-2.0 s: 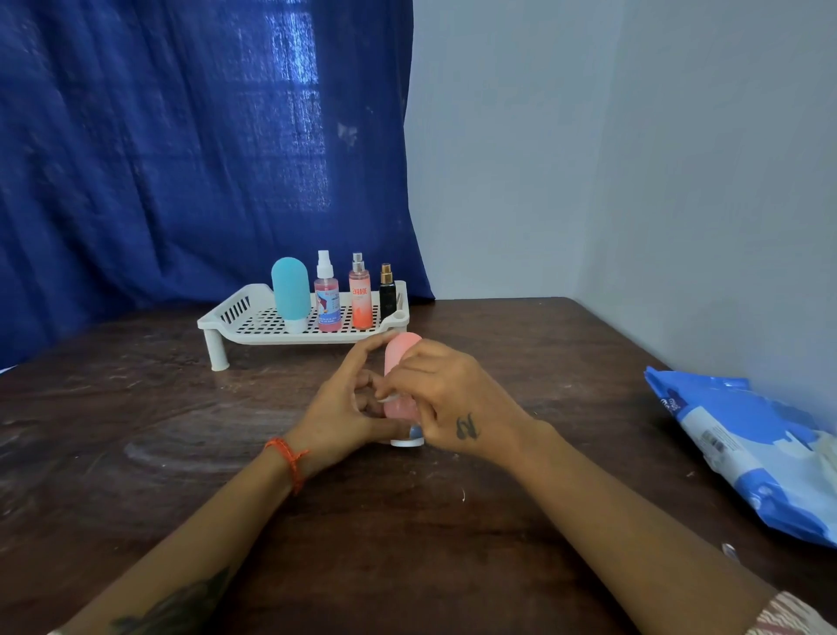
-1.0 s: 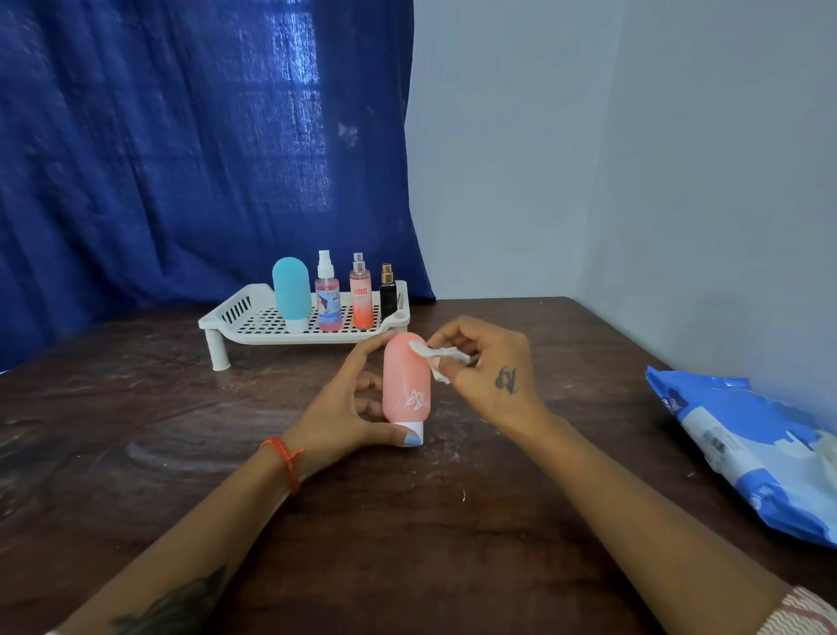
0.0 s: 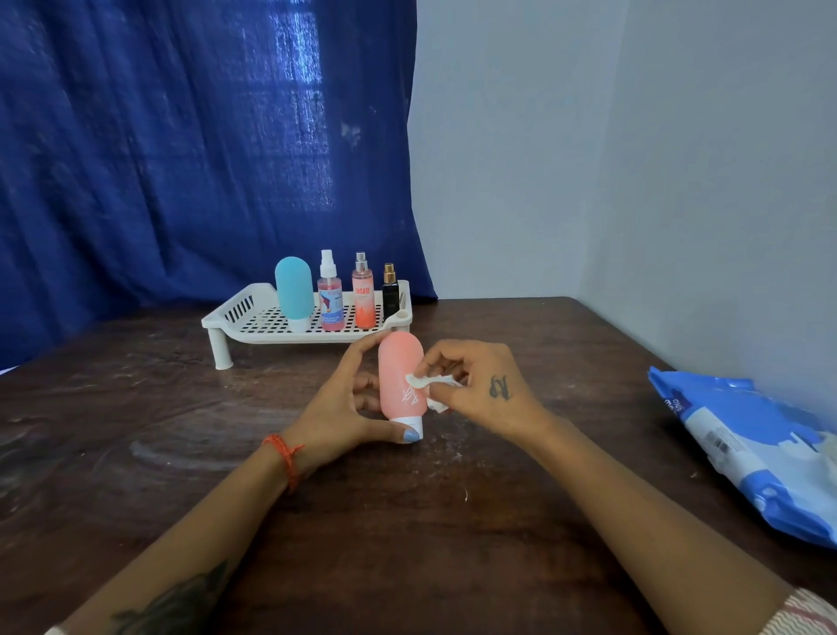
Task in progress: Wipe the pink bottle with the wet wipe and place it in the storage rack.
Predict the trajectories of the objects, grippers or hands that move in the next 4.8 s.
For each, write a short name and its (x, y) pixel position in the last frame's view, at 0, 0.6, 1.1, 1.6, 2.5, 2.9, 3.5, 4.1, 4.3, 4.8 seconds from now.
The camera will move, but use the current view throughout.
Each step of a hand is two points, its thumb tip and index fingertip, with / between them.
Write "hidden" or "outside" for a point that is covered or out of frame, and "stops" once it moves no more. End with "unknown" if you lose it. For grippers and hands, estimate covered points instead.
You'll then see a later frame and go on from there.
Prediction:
white wet wipe: (432, 385) (421, 394) (413, 393) (429, 356) (423, 338) (389, 394) (393, 369) (418, 334) (417, 365) (428, 371)
right hand: (426, 386)/(412, 376) (422, 393)/(407, 385) (410, 393)/(398, 380) (428, 361)/(418, 340) (432, 343)/(425, 318) (412, 414)/(385, 392) (409, 410)/(392, 367) (442, 357)/(428, 333) (432, 383)/(415, 363) (441, 369)/(422, 365)

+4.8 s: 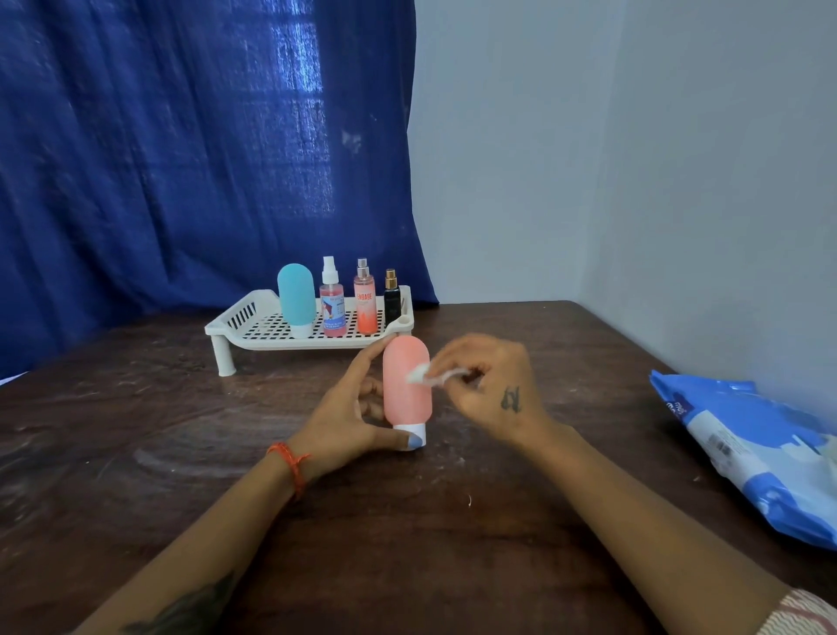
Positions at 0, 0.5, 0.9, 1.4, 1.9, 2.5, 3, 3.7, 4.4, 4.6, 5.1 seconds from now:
white wet wipe: (430, 376) (438, 403) (444, 370) (431, 354) (428, 364) (415, 350) (417, 349) (416, 357) (433, 364) (445, 359) (439, 370)
left hand: (421, 439)/(398, 331) (419, 434)/(394, 331) (420, 437)/(397, 331) (431, 432)/(401, 331) (425, 442)/(414, 337) (419, 447)/(415, 345) (419, 443)/(416, 350) (414, 438)/(412, 337) stops
right hand: (443, 374)/(425, 370) (435, 409)/(425, 405) (432, 372)/(434, 361) (422, 353)/(415, 329) (431, 361)/(423, 338) (429, 357)/(414, 329) (424, 357)/(408, 338) (422, 361)/(415, 339) (428, 364)/(422, 353) (434, 357)/(430, 340) (425, 369)/(420, 356)

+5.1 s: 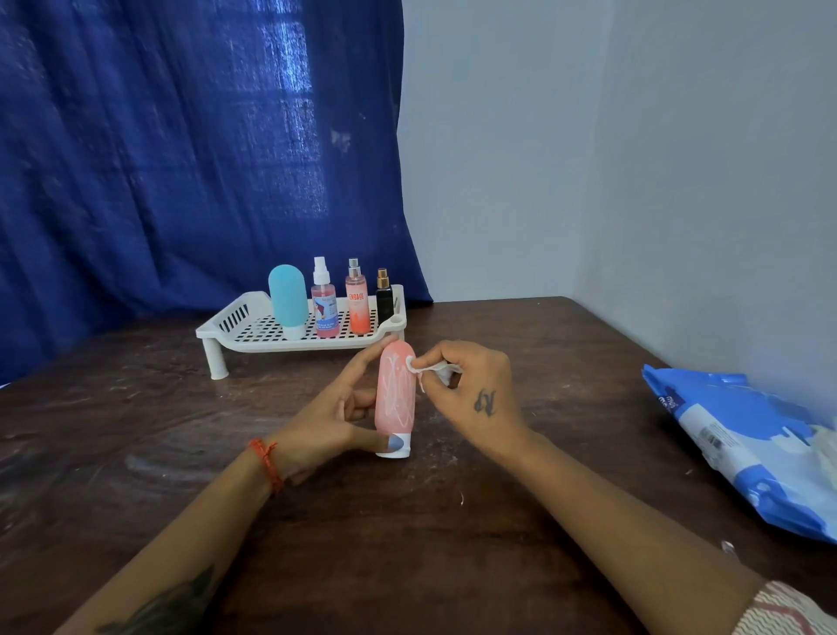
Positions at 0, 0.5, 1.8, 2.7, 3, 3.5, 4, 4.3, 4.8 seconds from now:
white wet wipe: (430, 369) (425, 370) (420, 381) (431, 387) (420, 374) (419, 373) (414, 382) (393, 382) (417, 356)
right hand: (416, 369)/(411, 355) (411, 371)/(410, 361) (409, 377)/(405, 371) (413, 382)/(413, 381) (409, 371)/(406, 357) (411, 367)/(408, 355) (408, 379)/(402, 371) (395, 381)/(387, 367) (415, 357)/(413, 338)

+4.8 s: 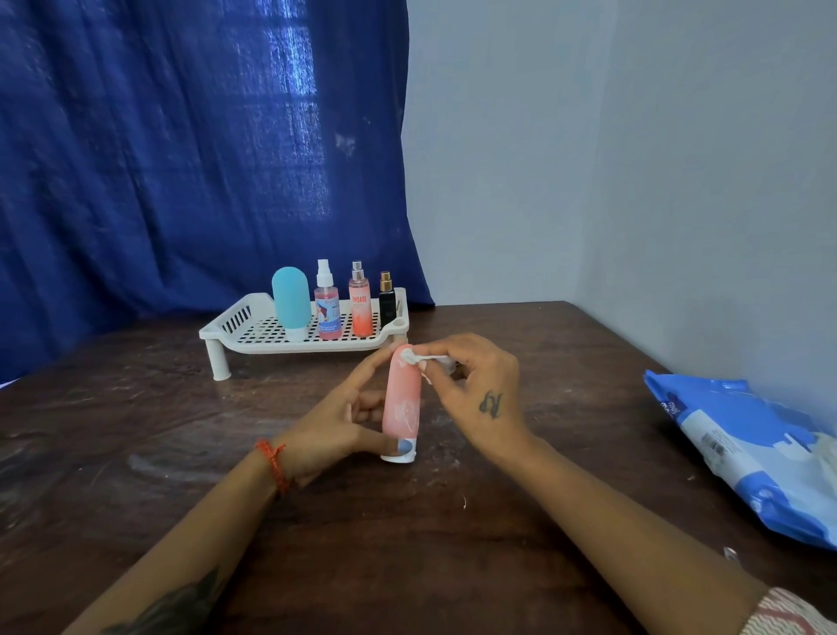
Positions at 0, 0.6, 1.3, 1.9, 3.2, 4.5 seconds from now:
white wet wipe: (421, 359) (421, 383) (409, 399) (421, 398) (424, 413) (427, 416)
right hand: (419, 360)/(417, 341) (411, 372)/(405, 366) (415, 398)/(398, 391) (414, 398)/(408, 392) (418, 407)/(414, 403) (415, 410)/(411, 408)

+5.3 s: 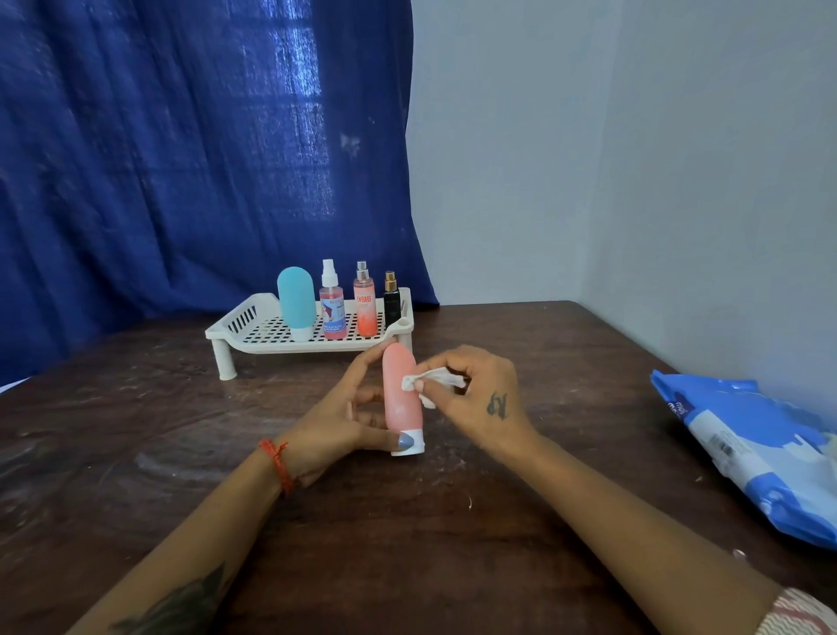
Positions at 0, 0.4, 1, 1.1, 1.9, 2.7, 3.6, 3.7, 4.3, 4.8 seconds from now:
pink bottle with white cap: (402, 398) (397, 396) (404, 400) (404, 399) (407, 399) (378, 372) (363, 353) (365, 352) (357, 357) (358, 365)
white wet wipe: (430, 381) (416, 417) (406, 377) (403, 398) (432, 344) (413, 390) (410, 392) (405, 398) (437, 381) (415, 414)
left hand: (409, 444)/(398, 340) (404, 444)/(399, 339) (410, 445)/(401, 339) (407, 444)/(400, 340) (410, 450)/(406, 343) (392, 410)/(364, 329) (389, 383)/(332, 314) (395, 385)/(332, 311) (385, 389)/(331, 307) (382, 394)/(344, 332)
right hand: (412, 380)/(414, 366) (403, 418)/(390, 403) (409, 384)/(398, 360) (406, 402)/(393, 382) (446, 349)/(436, 328) (422, 383)/(411, 381) (403, 405)/(400, 386) (402, 413)/(396, 396) (442, 387)/(431, 364) (411, 416)/(410, 393)

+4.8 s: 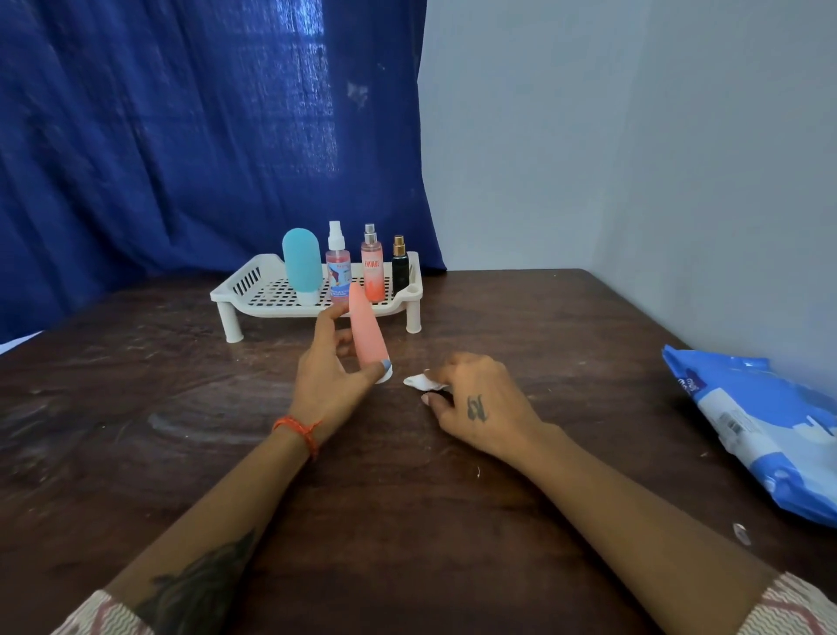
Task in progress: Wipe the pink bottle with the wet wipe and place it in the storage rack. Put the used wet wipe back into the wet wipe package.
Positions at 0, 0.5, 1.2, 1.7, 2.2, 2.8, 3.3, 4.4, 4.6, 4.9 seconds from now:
pink bottle with white cap: (369, 334) (376, 345) (323, 266) (254, 218) (249, 255) (252, 262) stops
white wet wipe: (424, 384) (430, 379) (430, 379) (430, 379) (430, 379) (430, 379) (430, 379) (435, 393) (444, 396) (500, 338)
left hand: (391, 363)/(353, 299) (399, 369)/(365, 314) (341, 290)/(293, 245) (268, 272)/(236, 232) (257, 290)/(237, 250) (251, 281)/(232, 241) (264, 235)/(242, 188) (429, 380)/(431, 367) (440, 387)/(444, 386) (499, 336)/(501, 337)
right hand: (421, 386)/(419, 362) (400, 319)/(415, 298) (324, 224)/(318, 222) (260, 190)/(250, 189) (252, 230)/(244, 232) (250, 239)/(239, 236) (270, 197)/(268, 191) (444, 376)/(451, 373) (453, 386)/(458, 378) (509, 328)/(512, 334)

